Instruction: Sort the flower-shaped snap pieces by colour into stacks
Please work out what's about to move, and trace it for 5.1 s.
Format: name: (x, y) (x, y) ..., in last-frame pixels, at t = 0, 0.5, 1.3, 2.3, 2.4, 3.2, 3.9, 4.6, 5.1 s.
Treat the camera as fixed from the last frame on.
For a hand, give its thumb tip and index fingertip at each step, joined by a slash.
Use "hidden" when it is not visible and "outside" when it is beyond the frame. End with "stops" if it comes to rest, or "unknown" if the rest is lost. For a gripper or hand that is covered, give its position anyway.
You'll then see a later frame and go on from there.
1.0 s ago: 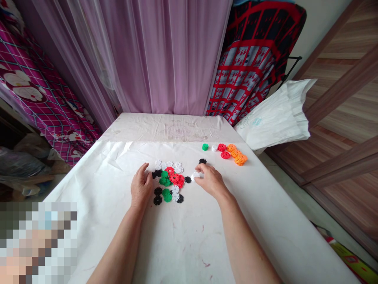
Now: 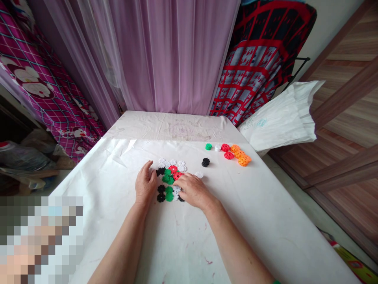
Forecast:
stack of white snap pieces: (199, 175) (199, 175) (199, 175) (199, 175) (199, 175) (199, 175) (199, 176) (217, 173) (218, 157)
white snap piece: (177, 189) (177, 188) (199, 174) (200, 174) (200, 174) hidden hidden hidden hidden
white snap piece: (175, 196) (175, 196) (175, 196) (175, 196) (175, 196) (179, 192) (199, 174) hidden hidden
right hand: (181, 190)/(172, 188) (176, 190)/(171, 188) (201, 172)/(199, 171) (197, 179)/(196, 169) (197, 178)/(196, 168) (182, 194)/(178, 188) (200, 178)/(199, 170) (216, 175)/(218, 167) (217, 160)/(221, 155)

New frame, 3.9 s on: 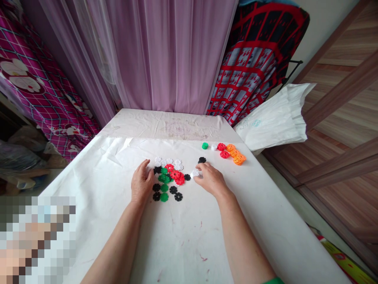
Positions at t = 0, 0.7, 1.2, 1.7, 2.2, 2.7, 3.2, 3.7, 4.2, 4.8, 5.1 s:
stack of white snap pieces: (195, 174) (213, 172) (214, 156) (215, 157) (213, 152) stops
bunch of green and black snap pieces: (162, 186) (162, 186) (162, 186) (162, 186) (162, 186) (162, 186) (162, 186) (162, 186) (162, 186) (165, 183) (163, 178)
left hand: (150, 169)/(150, 160) (150, 169)/(149, 160) (150, 168)/(149, 161) (150, 168)/(149, 161) (151, 168)/(150, 161) (150, 168)/(149, 161) (151, 168)/(150, 161) (151, 168)/(150, 160) (150, 170)/(151, 162) (178, 195)/(167, 175) (161, 184)/(159, 172)
right hand: (197, 177)/(195, 169) (212, 174)/(214, 166) (213, 159)/(218, 154) (217, 165)/(216, 161) (216, 160)/(213, 157) (214, 159)/(211, 154) (210, 156)/(209, 152) (212, 157)/(211, 157) (213, 169)/(210, 167) (192, 185)/(189, 178) (193, 184)/(189, 178)

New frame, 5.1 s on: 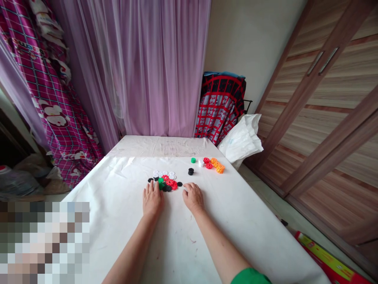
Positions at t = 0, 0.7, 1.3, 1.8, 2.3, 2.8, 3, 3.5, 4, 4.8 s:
red snap piece: (174, 185) (170, 182) (211, 169) (210, 164) (209, 163) (209, 163) (209, 163) hidden hidden hidden
red snap piece: hidden hidden (175, 185) (175, 185) (175, 185) (175, 185) (174, 186) (210, 163) stops
right hand: (185, 190)/(182, 185) (168, 184)/(169, 180) (208, 171)/(212, 167) (209, 165)/(212, 161) (203, 170)/(201, 171) (178, 189)/(176, 184) (174, 190)/(172, 186) (209, 166)/(212, 163) (210, 165)/(212, 162) (172, 186)/(172, 183)

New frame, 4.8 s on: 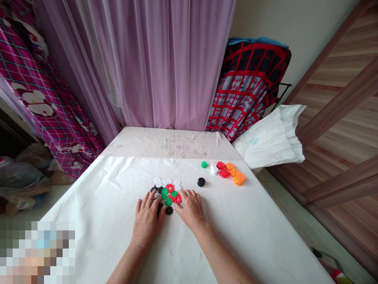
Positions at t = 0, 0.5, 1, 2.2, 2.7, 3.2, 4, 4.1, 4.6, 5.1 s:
red snap piece: (177, 200) (227, 180) (225, 171) (224, 173) (224, 173) (224, 173) hidden hidden hidden hidden
red snap piece: hidden (172, 197) (172, 197) (172, 197) (173, 197) (181, 203) (227, 169) (227, 168) (227, 170) hidden
green snap piece: (174, 193) (174, 193) (174, 193) (174, 193) (172, 192) (181, 197) stops
right hand: (176, 201)/(177, 196) (224, 183)/(227, 178) (224, 171)/(227, 167) (173, 198)/(175, 194) (173, 198)/(176, 191) (181, 205)/(183, 197) (225, 172)/(226, 166) (224, 172)/(226, 166) (230, 163)/(227, 162) (171, 191)/(165, 189)

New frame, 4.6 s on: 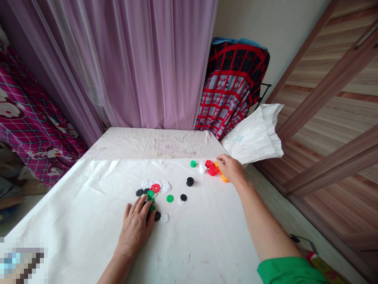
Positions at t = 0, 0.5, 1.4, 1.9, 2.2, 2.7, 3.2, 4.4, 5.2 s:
red snap piece: (155, 188) (156, 189) (217, 166) (216, 167) hidden hidden hidden hidden hidden
bunch of green and black snap pieces: (151, 202) (151, 202) (151, 202) (151, 202) (151, 202) (151, 202) (151, 204) (146, 210) (148, 197)
left hand: (152, 210)/(153, 201) (152, 210)/(154, 202) (153, 211)/(154, 201) (152, 211)/(153, 201) (152, 211)/(152, 201) (153, 211)/(153, 201) (158, 212)/(153, 197) (150, 234)/(145, 214) (153, 198)/(146, 183)
right hand: (218, 161)/(215, 161) (160, 193)/(154, 191) (217, 169)/(216, 159) (216, 174)/(211, 165) (217, 174)/(211, 169) (215, 173)/(211, 166) (190, 208)/(186, 198) (174, 219)/(171, 212) (164, 207)/(158, 199)

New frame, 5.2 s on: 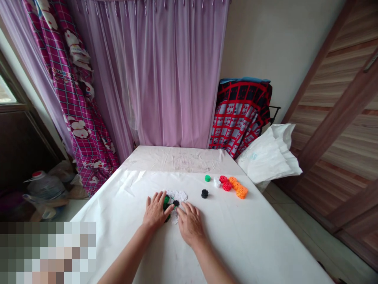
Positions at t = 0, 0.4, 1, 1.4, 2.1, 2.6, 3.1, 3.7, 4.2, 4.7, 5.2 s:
bunch of green and black snap pieces: (168, 204) (170, 207) (174, 214) (171, 212) stops
white snap piece: hidden hidden hidden (196, 209) (197, 209) (196, 211) (200, 211) (196, 213) (217, 209) (205, 208) (205, 209)
white snap piece: hidden hidden hidden hidden (190, 209) (190, 209) (190, 209) (192, 210) (204, 210) stops
left hand: (172, 205)/(166, 192) (175, 209)/(170, 193) (178, 209)/(177, 193) (168, 193)/(172, 189) (155, 192)/(152, 186) (156, 204)/(153, 196) stops
right hand: (181, 214)/(176, 207) (178, 199)/(173, 192) (198, 208)/(193, 200) (202, 207)/(197, 202) (198, 210)/(196, 207) (196, 213)/(196, 209) (200, 212)/(199, 209) (196, 213)/(194, 211) (210, 207)/(213, 205) (205, 211)/(206, 207) (205, 212)/(205, 207)

